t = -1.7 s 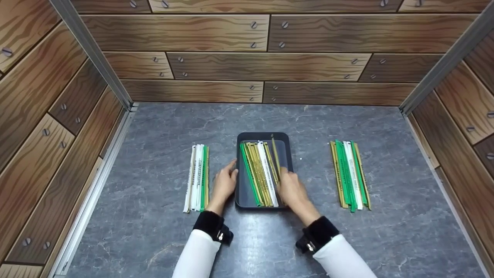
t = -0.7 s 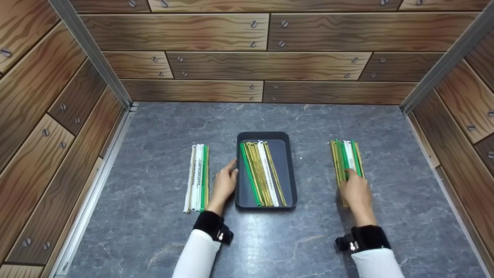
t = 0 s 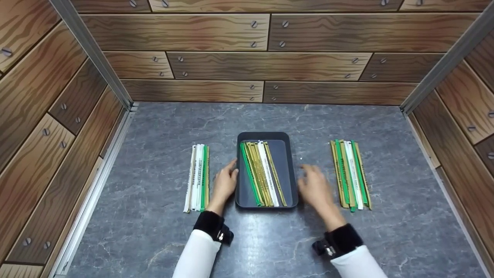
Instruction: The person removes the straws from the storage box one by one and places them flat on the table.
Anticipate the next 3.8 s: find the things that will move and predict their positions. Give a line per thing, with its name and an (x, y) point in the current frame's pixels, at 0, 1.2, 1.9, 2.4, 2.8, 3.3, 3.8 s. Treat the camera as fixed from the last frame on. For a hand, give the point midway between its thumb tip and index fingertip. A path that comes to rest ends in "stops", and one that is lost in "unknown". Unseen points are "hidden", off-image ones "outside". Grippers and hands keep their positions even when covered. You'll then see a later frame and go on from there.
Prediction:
yellow wrapped straw: (276, 174) (277, 167) (320, 163) (353, 169) (352, 171) stops
right hand: (306, 174) (287, 185) (327, 172) (356, 181) (358, 181) (357, 178) (327, 174)

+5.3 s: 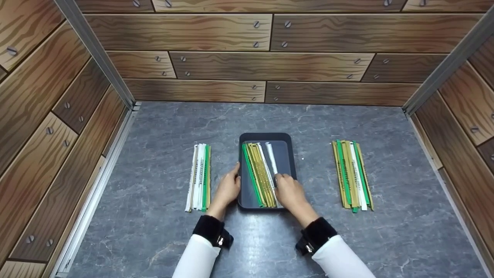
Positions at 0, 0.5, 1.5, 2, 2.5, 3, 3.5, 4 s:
white wrapped straw: (276, 170) (278, 170) (332, 163) (351, 167) (353, 171) stops
right hand: (284, 184) (285, 181) (333, 177) (354, 181) (358, 181) (333, 177) (294, 173) (277, 184)

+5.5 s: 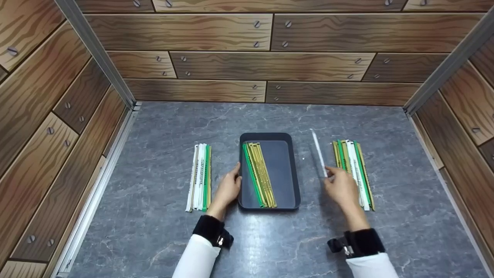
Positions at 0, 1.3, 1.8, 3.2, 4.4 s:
white wrapped straw: (320, 158) (357, 170) (358, 175) stops
green wrapped straw: (252, 175) (252, 175) (252, 175) (249, 164) (255, 170)
left hand: (248, 172) (248, 172) (248, 172) (270, 178) (265, 189)
right hand: (332, 175) (361, 174) (318, 173) (301, 168) (300, 169)

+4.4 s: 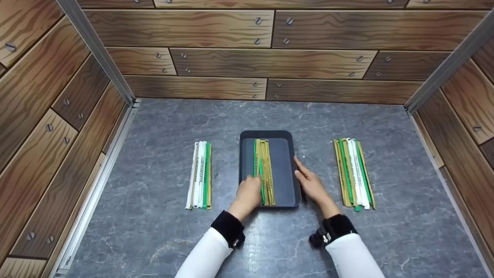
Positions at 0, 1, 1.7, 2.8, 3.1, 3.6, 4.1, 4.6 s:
green wrapped straw: (255, 168) (258, 157) (216, 163) (215, 171) stops
yellow wrapped straw: hidden (258, 173) (258, 173) (258, 173) (259, 168) (256, 167) (256, 169) (255, 163)
left hand: (265, 187) (258, 179) (222, 177) (255, 178) (266, 183) (263, 188) (264, 190) (262, 183)

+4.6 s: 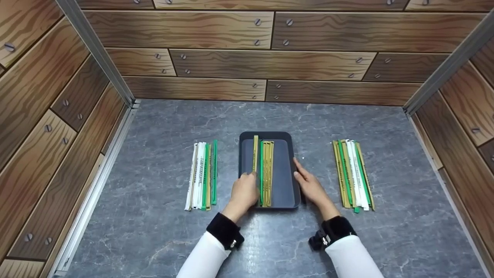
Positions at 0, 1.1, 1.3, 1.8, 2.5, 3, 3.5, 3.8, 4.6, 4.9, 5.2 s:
yellow wrapped straw: (255, 164) (190, 165) (184, 167) (187, 173) stops
green wrapped straw: (262, 173) (262, 173) (262, 173) (262, 173) (262, 173) (261, 170) (257, 169) (258, 169) (260, 166) (253, 163) (240, 160)
left hand: (262, 184) (195, 175) (191, 179) (194, 184) (251, 173) (270, 183) (263, 186) (264, 186) (264, 186) (258, 180) (244, 177)

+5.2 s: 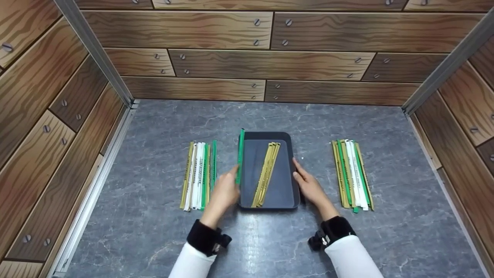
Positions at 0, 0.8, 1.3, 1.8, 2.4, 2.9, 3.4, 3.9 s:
green wrapped straw: (239, 160) (197, 164) (197, 168) stops
yellow wrapped straw: (262, 175) (262, 175) (262, 175) (262, 175) (262, 173) (258, 170) (260, 169) (252, 156)
left hand: (243, 178) (202, 178) (202, 178) (226, 177) (269, 190) (262, 192) (264, 188) (255, 176)

